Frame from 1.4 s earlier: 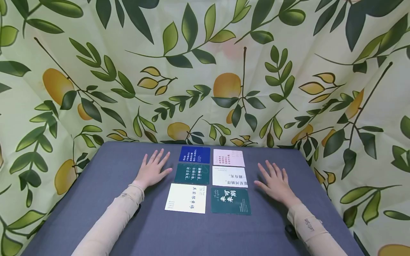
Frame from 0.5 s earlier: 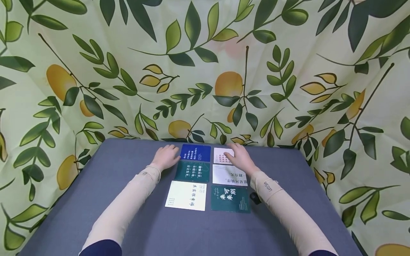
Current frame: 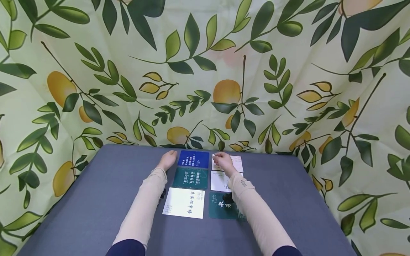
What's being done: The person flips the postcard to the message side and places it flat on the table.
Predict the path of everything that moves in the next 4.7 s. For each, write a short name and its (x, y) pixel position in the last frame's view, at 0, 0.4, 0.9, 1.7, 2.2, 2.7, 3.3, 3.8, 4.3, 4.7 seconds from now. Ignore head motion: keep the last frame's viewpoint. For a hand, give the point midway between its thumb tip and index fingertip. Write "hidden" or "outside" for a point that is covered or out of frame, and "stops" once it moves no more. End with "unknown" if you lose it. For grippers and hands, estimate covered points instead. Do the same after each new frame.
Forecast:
left hand: (178, 151) (182, 151) (181, 151) (181, 145) (183, 151) (181, 156) (181, 160) (180, 161) (188, 156) (206, 151)
right hand: (215, 156) (212, 157) (211, 155) (216, 149) (212, 153) (208, 161) (208, 162) (208, 162) (219, 158) (243, 158)

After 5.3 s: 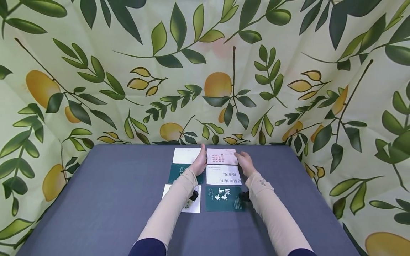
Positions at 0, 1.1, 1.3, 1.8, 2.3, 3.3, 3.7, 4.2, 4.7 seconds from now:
pink postcard: (222, 156) (224, 153) (224, 151) (221, 152) (219, 149) (221, 154) stops
left hand: (207, 148) (206, 145) (205, 144) (205, 146) (206, 148) (209, 156) (209, 158) (211, 161) (211, 165)
right hand: (242, 154) (244, 153) (243, 152) (242, 151) (239, 152) (237, 157) (237, 159) stops

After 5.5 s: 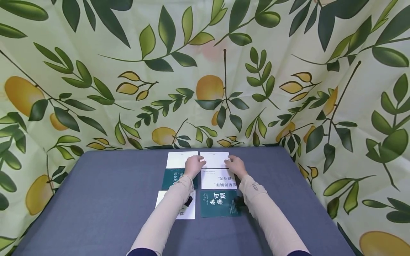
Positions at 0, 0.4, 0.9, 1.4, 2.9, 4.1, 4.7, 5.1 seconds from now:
dark green postcard with three lines of text: (176, 176) (176, 176) (176, 176) (182, 181) (183, 171) (183, 173) (180, 176) (181, 178)
left hand: (206, 160) (197, 160) (182, 169) (172, 173) (166, 168) (168, 168) (164, 175) (166, 178)
right hand: (229, 159) (217, 159) (201, 167) (197, 174) (202, 169) (202, 169) (196, 175) (197, 178)

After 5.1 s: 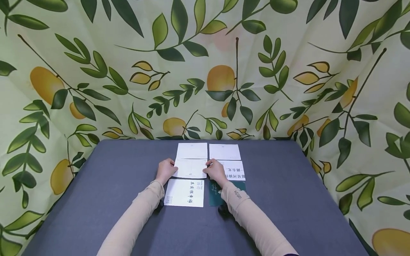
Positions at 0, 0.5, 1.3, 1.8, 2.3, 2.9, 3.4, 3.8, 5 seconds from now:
left hand: (176, 168) (176, 168) (176, 166) (200, 164) (214, 165) (216, 167) (214, 166) (212, 166) (210, 162)
right hand: (206, 169) (206, 170) (206, 167) (219, 164) (235, 167) (241, 170) (246, 169) (246, 166) (247, 163)

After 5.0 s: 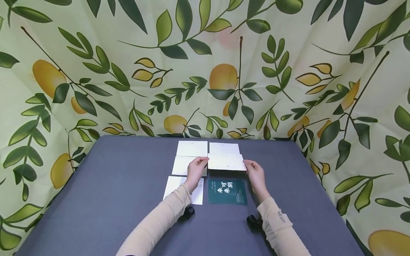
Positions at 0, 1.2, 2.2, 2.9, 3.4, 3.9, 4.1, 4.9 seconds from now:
left hand: (210, 160) (215, 167) (220, 171) (216, 168) (197, 164) (177, 176) (173, 181) (167, 186)
right hand: (247, 163) (245, 170) (244, 171) (243, 166) (230, 164) (208, 180) (202, 186) (201, 190)

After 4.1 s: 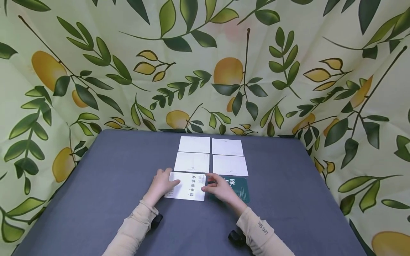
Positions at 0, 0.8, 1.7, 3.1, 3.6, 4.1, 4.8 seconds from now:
cream postcard with one line of text: (186, 186) (186, 184) (189, 172) (187, 184) stops
left hand: (175, 177) (169, 183) (171, 175) (175, 184) (176, 186) (178, 187) (200, 187)
right hand: (205, 183) (204, 187) (210, 176) (204, 186) (204, 188) (204, 189) (218, 185)

